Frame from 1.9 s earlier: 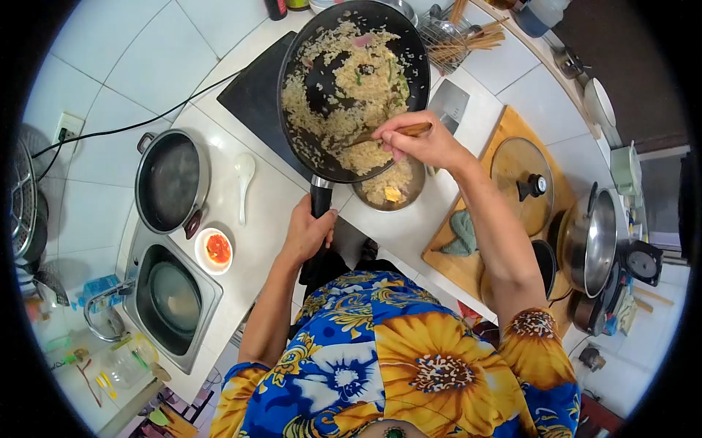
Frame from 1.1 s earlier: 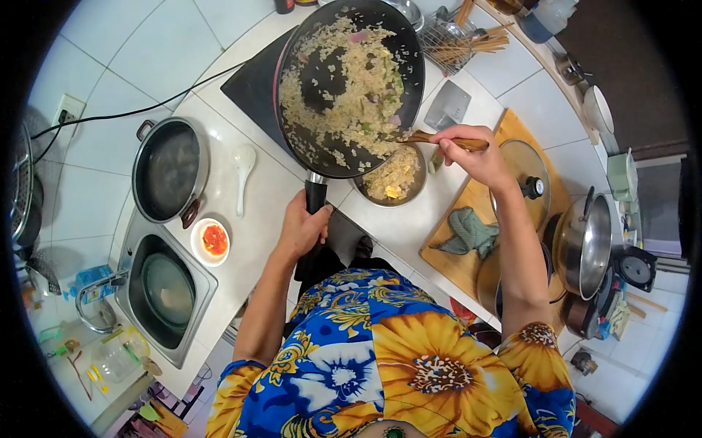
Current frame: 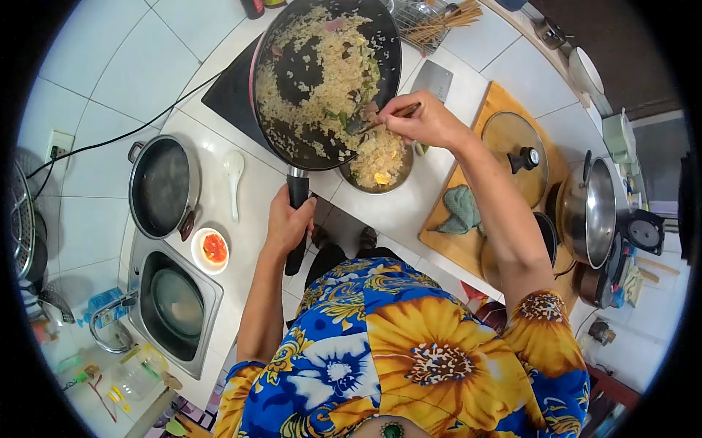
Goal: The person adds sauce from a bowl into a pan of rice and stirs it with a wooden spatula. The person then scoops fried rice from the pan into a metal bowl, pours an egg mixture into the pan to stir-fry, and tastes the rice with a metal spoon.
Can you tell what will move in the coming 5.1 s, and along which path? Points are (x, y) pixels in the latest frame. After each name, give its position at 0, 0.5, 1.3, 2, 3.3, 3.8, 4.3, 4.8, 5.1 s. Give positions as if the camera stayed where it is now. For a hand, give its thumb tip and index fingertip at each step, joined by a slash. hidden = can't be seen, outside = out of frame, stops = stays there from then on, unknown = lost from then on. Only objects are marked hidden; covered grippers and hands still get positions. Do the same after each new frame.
black frying pan with fried rice: (326, 83) (306, 80) (283, 91) (277, 92) (274, 82) stops
wooden spatula: (385, 117) (414, 118) (429, 92) (354, 90) (379, 66) (356, 67) (378, 66) (381, 67) (391, 68)
small white bowl: (211, 251) (211, 251) (211, 251) (211, 251) (211, 251) (211, 251) (226, 266) (187, 167) (230, 70)
left hand: (314, 198)/(305, 197) (305, 193)/(300, 190) (298, 198)/(296, 195) (291, 190)/(292, 192) (263, 239)/(283, 242) (221, 271)/(229, 266) (233, 284)/(232, 273) (172, 187)/(174, 170) (210, 72)/(205, 47)
right hand: (386, 118)/(384, 125) (423, 107)/(416, 116) (462, 84)/(442, 88) (370, 91)/(358, 91) (407, 75)/(393, 69) (391, 63)/(371, 62) (411, 61)/(391, 59) (413, 64)/(391, 63) (418, 64)/(396, 62)

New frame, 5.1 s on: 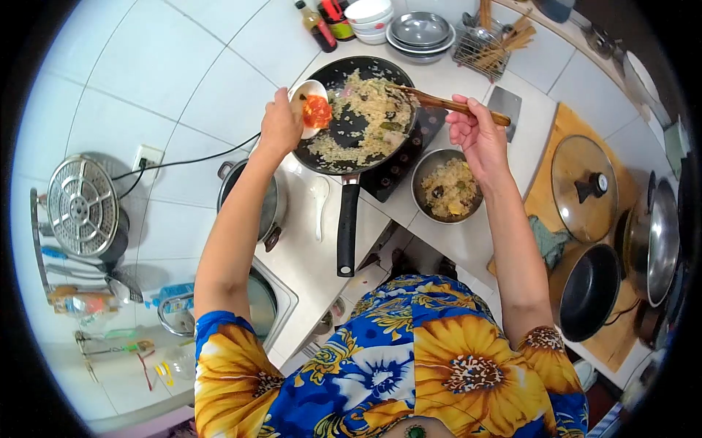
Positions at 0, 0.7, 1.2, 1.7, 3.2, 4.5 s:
wooden spatula: (450, 105) (422, 107) (370, 81) (348, 90) (365, 105) (335, 101)
small white bowl: (309, 108) (303, 94) (331, 99) (317, 93) (297, 267) (293, 256)
left hand: (291, 111)/(284, 88) (289, 99)/(280, 72) (314, 100)/(305, 80) (306, 88)/(297, 70) (278, 274)/(286, 274) (288, 277)/(296, 278)
right hand: (473, 100)/(454, 99) (439, 101)/(425, 102) (372, 76)/(366, 81) (341, 88)/(336, 89) (357, 87)/(363, 105) (323, 86)/(328, 97)

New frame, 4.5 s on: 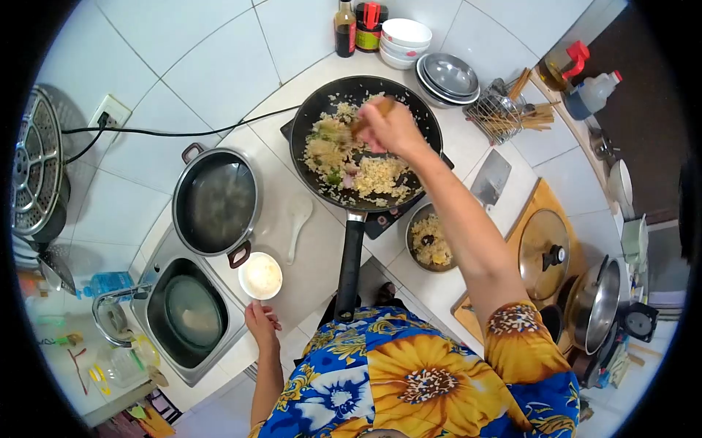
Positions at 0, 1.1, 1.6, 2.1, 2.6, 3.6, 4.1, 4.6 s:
wooden spatula: (362, 124) (439, 142) stops
metal spoon: hidden hidden hidden hidden hidden (501, 92) (544, 105) (465, 265)
left hand: (253, 299)/(259, 299) (382, 278)/(377, 279) (358, 299)/(356, 304) (345, 338)/(345, 341) (350, 334)/(349, 337) (344, 346)/(344, 348) (374, 316)/(375, 316) (464, 259)/(478, 260)
right hand: (367, 107)/(363, 119) (561, 209)/(553, 207) (542, 120)/(537, 121) (512, 103)/(512, 105) (514, 95)/(514, 98) (505, 91)/(507, 98) (553, 107)/(545, 108) (476, 319)/(474, 315)

